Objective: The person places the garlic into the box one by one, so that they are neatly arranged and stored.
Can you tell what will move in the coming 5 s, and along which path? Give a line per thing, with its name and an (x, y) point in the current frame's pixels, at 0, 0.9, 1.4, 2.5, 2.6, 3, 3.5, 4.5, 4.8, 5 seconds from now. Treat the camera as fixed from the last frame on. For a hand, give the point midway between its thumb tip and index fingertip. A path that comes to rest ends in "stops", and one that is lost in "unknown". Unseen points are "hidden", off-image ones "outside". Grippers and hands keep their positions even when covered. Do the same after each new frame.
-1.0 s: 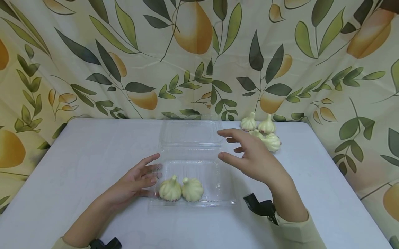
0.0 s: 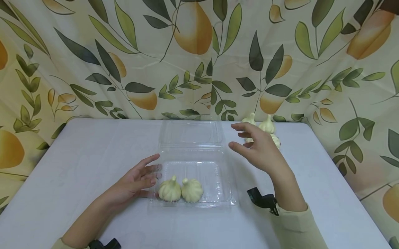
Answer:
white garlic bulb: (249, 140) (249, 140) (249, 140) (249, 140) (249, 140) (252, 139) (249, 139) (239, 144) (233, 147) (230, 147)
right hand: (237, 135) (250, 131) (255, 129) (263, 126) (263, 127) (261, 129) (258, 130) (246, 137) (243, 142) (240, 146)

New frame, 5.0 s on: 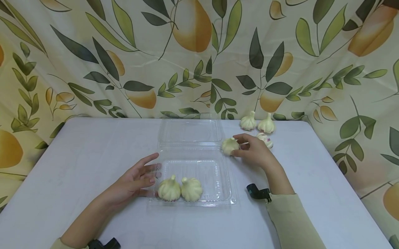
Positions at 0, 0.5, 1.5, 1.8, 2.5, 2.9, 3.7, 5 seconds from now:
white garlic bulb: (230, 147) (229, 147) (235, 145) (237, 143) (240, 139) (239, 138) (235, 137) (227, 138)
right hand: (240, 145) (238, 145) (242, 141) (245, 139) (246, 136) (245, 135) (241, 134) (233, 137)

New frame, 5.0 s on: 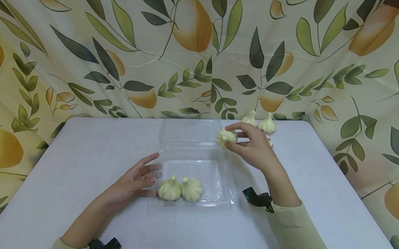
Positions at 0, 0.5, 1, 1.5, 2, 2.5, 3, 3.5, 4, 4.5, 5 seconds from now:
white garlic bulb: (227, 138) (223, 139) (217, 142) (215, 144) (213, 144) (202, 140) (192, 144) (181, 152) (177, 158) (177, 169) (176, 170)
right hand: (233, 137) (229, 139) (224, 142) (222, 144) (221, 143) (208, 140) (198, 143) (187, 153) (182, 159) (184, 165) (185, 166)

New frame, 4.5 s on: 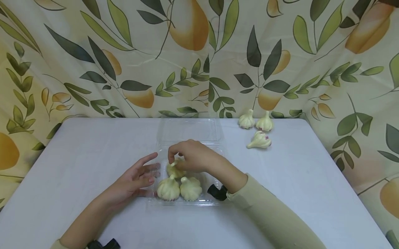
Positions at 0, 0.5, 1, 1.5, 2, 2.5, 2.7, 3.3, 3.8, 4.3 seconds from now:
right hand: (182, 165) (183, 166) (185, 159) (217, 144) (249, 135) (252, 131) (254, 129) (260, 128) (261, 128) (265, 128)

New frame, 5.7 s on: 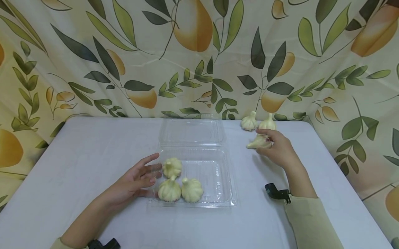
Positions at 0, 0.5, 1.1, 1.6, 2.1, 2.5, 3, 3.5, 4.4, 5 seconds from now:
white garlic bulb with purple marks: (261, 142) (259, 143) (259, 144) (256, 144) (253, 145) (249, 145) (244, 145) (240, 144) (235, 141) (232, 141)
right hand: (264, 140) (264, 142) (262, 143) (259, 142) (255, 143) (252, 143) (248, 143) (244, 143) (239, 141) (237, 141)

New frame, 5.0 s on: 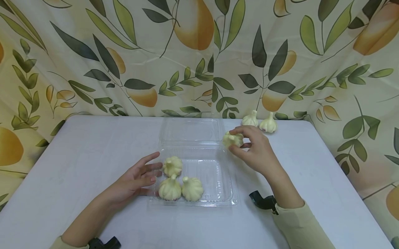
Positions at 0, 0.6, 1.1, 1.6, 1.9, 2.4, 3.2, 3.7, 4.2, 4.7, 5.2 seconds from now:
white garlic bulb with purple marks: (233, 140) (227, 142) (222, 144) (212, 151) (207, 157) (202, 162) (189, 164) stops
right hand: (238, 141) (232, 143) (226, 146) (217, 154) (212, 159) (207, 164) (196, 165) (198, 166) (198, 163) (206, 154) (218, 144)

